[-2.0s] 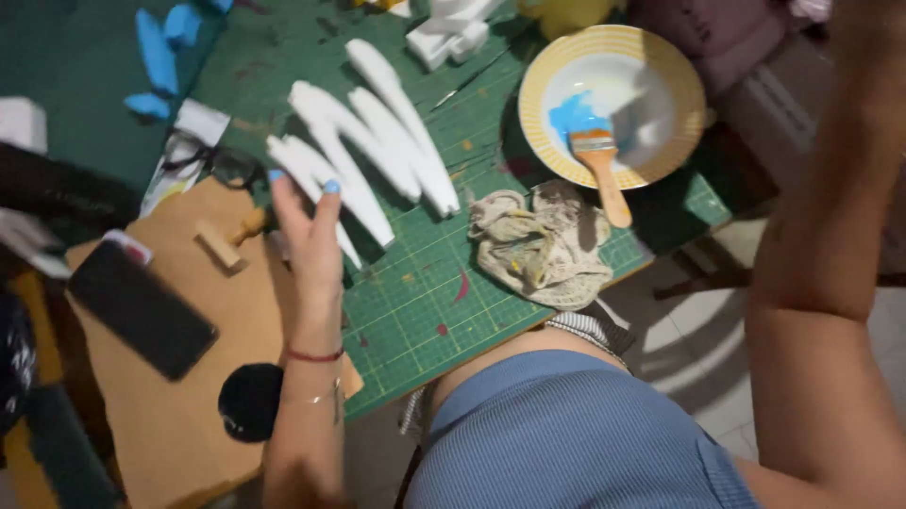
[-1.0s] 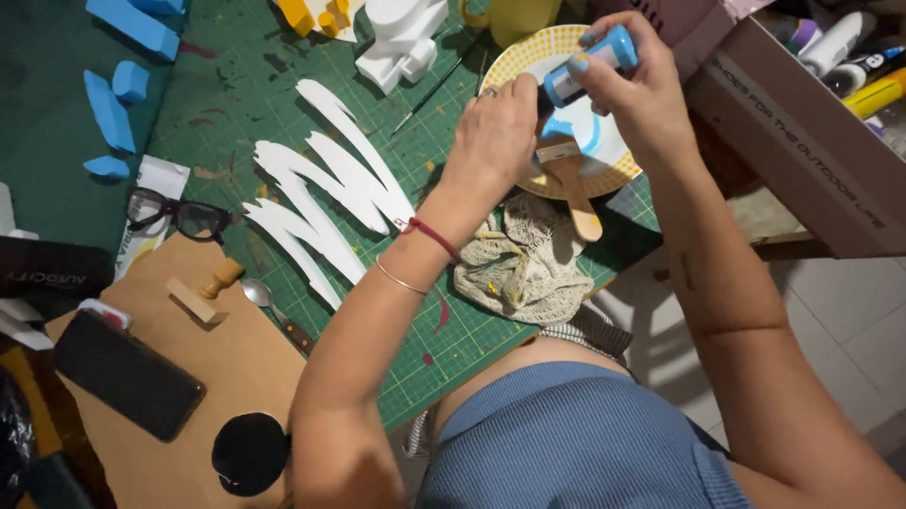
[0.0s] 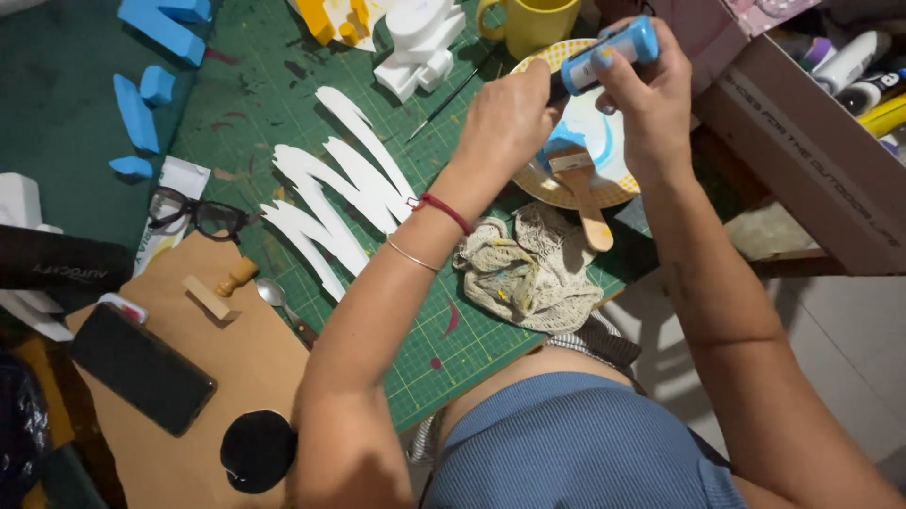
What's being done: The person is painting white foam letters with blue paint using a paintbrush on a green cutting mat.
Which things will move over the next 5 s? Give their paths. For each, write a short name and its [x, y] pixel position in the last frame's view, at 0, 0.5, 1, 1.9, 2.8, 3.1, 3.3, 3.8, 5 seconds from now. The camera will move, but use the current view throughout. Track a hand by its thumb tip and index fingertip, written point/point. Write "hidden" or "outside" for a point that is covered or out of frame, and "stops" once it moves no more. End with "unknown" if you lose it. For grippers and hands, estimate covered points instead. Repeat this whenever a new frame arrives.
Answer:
blue paint bottle: [604, 59] [603, 60] [597, 65] [566, 90] [564, 94] [565, 93] [566, 92] [564, 94] [574, 76]
left hand: [544, 107]/[536, 94] [543, 103]/[543, 93] [534, 96]/[543, 100] [486, 123]/[505, 122] [505, 119]/[510, 121] [510, 120]/[510, 117] [509, 118]/[510, 115] [510, 124]/[511, 121] [508, 117]/[527, 105]
right hand: [598, 53]/[608, 43] [588, 50]/[594, 46] [576, 67]/[588, 58] [547, 99]/[567, 91] [549, 107]/[573, 103] [548, 106]/[563, 99] [547, 107]/[567, 97] [546, 108]/[573, 103] [544, 86]/[575, 76]

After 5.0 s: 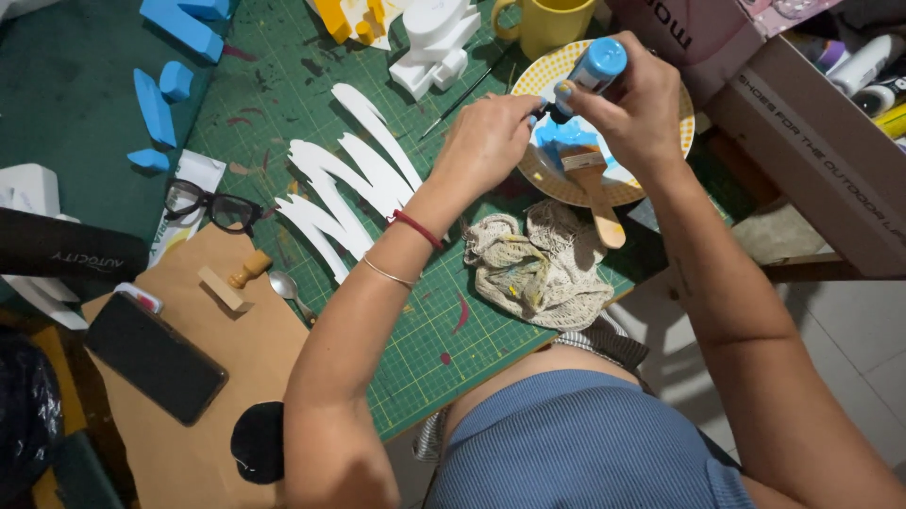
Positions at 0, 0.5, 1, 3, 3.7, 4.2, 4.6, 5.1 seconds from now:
white zigzag foam letter: [350, 177] [350, 177] [350, 177] [350, 177] [350, 177] [345, 170] [322, 158] [349, 172]
wide wooden paintbrush: [592, 189] [592, 189] [592, 189] [592, 189] [592, 189] [611, 153] [612, 150] [623, 136]
left hand: [521, 117]/[540, 105] [505, 117]/[520, 120] [512, 118]/[528, 111] [331, 206]/[344, 183] [323, 250]/[300, 283] [293, 225]/[279, 228] [289, 239]/[297, 217] [324, 259]/[321, 239]
right hand: [559, 87]/[589, 77] [552, 100]/[581, 79] [553, 101]/[579, 83] [766, 30]/outside [609, 274]/[599, 200] [635, 183]/[627, 164] [626, 168]/[637, 156] [628, 141]/[628, 145]

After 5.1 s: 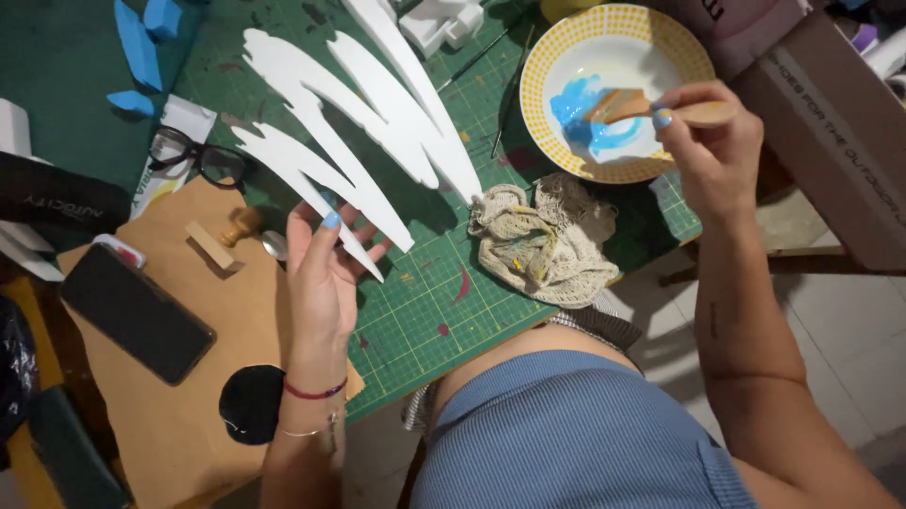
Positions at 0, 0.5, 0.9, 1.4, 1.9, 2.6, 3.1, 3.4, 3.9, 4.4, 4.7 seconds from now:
white zigzag foam letter: [361, 127] [354, 140] [350, 133] [330, 134] [323, 129] [324, 127] [327, 139] [309, 140] [301, 134] [308, 136] [317, 141]
wide wooden paintbrush: [654, 109] [669, 121] [677, 114] [662, 124] [660, 125] [661, 145] [647, 147] [625, 137] stops
thin dark green paintbrush: [484, 51] [484, 51] [484, 51] [484, 51] [484, 51] [484, 51] [484, 51] [484, 51] [451, 87] [528, 116] [605, 145]
left hand: [332, 218]/[328, 197] [340, 235]/[325, 197] [334, 236]/[313, 191] [318, 239]/[298, 192] [323, 241]/[322, 203] [335, 245]/[310, 193] [327, 245]/[320, 196] [310, 245]/[296, 194] [306, 243]/[285, 195] [314, 242]/[289, 192] [320, 248]/[304, 198]
right hand: [661, 114]/[659, 118] [693, 138]/[685, 121] [696, 116]/[698, 119] [673, 132]/[677, 129] [673, 144]/[674, 133] [665, 174]/[673, 153] [660, 207]/[665, 143] [553, 105]/[545, 82] [486, 57]/[475, 59] unknown

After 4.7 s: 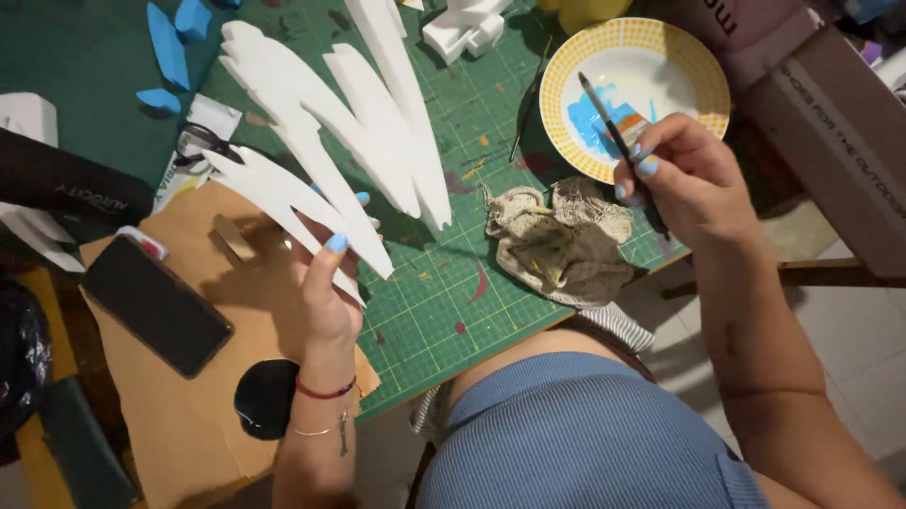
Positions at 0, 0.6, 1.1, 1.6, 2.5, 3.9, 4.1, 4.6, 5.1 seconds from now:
white zigzag foam letter: [337, 139] [331, 138] [255, 140] [226, 135] [235, 140] [342, 133] [345, 132] [346, 133] [370, 141]
thin dark green paintbrush: [620, 144] [641, 129] [474, 112] [439, 172] [476, 132] [532, 83] stops
thin brown paintbrush: [529, 99] [529, 99] [498, 113] [472, 124] hidden [685, 150] [678, 155] [669, 161] [645, 261]
left hand: [341, 239]/[325, 191] [340, 242]/[322, 195] [291, 243]/[260, 199] [279, 246]/[246, 203] [280, 246]/[245, 201] [348, 235]/[335, 193] [350, 236]/[338, 195] [352, 240]/[338, 196] [357, 251]/[359, 208]
right hand: [647, 163]/[644, 156] [640, 156]/[644, 140] [526, 135]/[519, 132] [474, 187]/[468, 182] [525, 85]/[512, 69] [669, 144]/[659, 145] [661, 149]/[653, 151] [662, 154]/[656, 156] [651, 266]/[615, 247]

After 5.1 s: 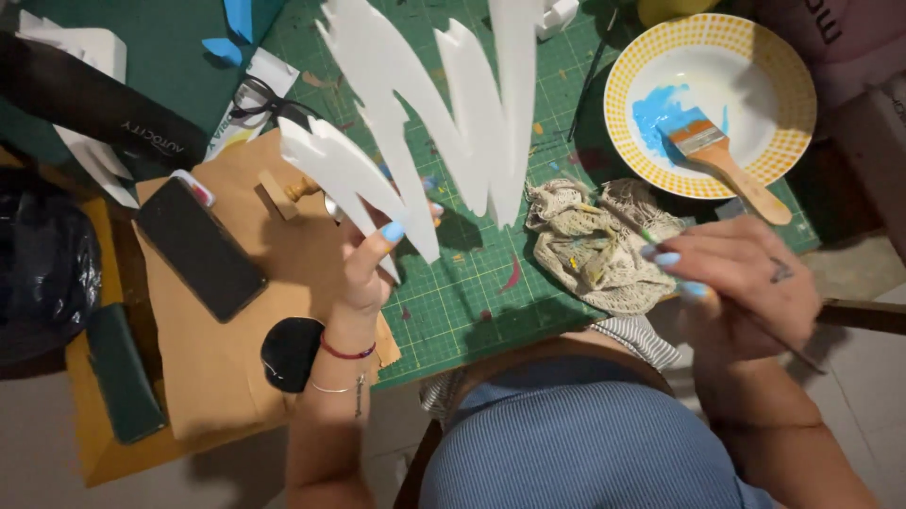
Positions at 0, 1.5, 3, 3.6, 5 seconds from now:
white zigzag foam letter: [422, 116] [453, 141] [450, 136] [455, 133] [447, 139]
thin brown paintbrush: [701, 280] [610, 260] [578, 247] [586, 244] [548, 242]
left hand: [394, 226]/[402, 183] [422, 221]/[411, 189] [427, 224]/[409, 192] [430, 225]/[414, 193] [423, 226]/[405, 192]
right hand: [702, 285]/[662, 259] [625, 281]/[594, 259] [577, 272]/[558, 254] [580, 248]/[558, 230] [550, 260]/[534, 242]

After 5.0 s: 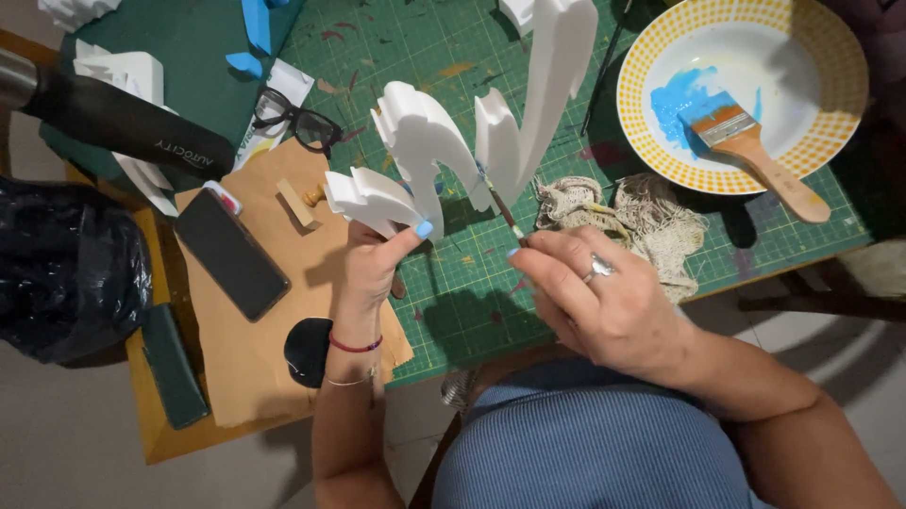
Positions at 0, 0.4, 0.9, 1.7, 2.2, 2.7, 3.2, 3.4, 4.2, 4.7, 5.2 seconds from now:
white zigzag foam letter: [450, 141] [454, 146] [464, 147] [448, 136] [445, 134] [448, 131] [449, 132] [449, 134] [428, 153] [428, 152] [420, 137]
thin brown paintbrush: [532, 254] [537, 263] [544, 266] [560, 275] [550, 267] [543, 263] [543, 261] [545, 261] [614, 301] [569, 296] [565, 281]
left hand: [429, 229]/[410, 197] [432, 230]/[413, 197] [436, 229]/[422, 202] [428, 225]/[410, 198] [427, 225]/[407, 194] [427, 224]/[407, 193] [429, 226]/[409, 197] [428, 226]/[410, 197] [409, 226]/[388, 188] [418, 227]/[386, 187] [422, 220]/[387, 185]
right hand: [534, 272]/[518, 255] [527, 268]/[519, 255] [535, 277]/[529, 260] [563, 299]/[551, 272] [550, 286]/[538, 264] [544, 281]/[529, 265] [545, 278]/[529, 260] [543, 277]/[529, 258] [628, 330]/[596, 297] [576, 327]/[558, 299] [566, 300]/[549, 279]

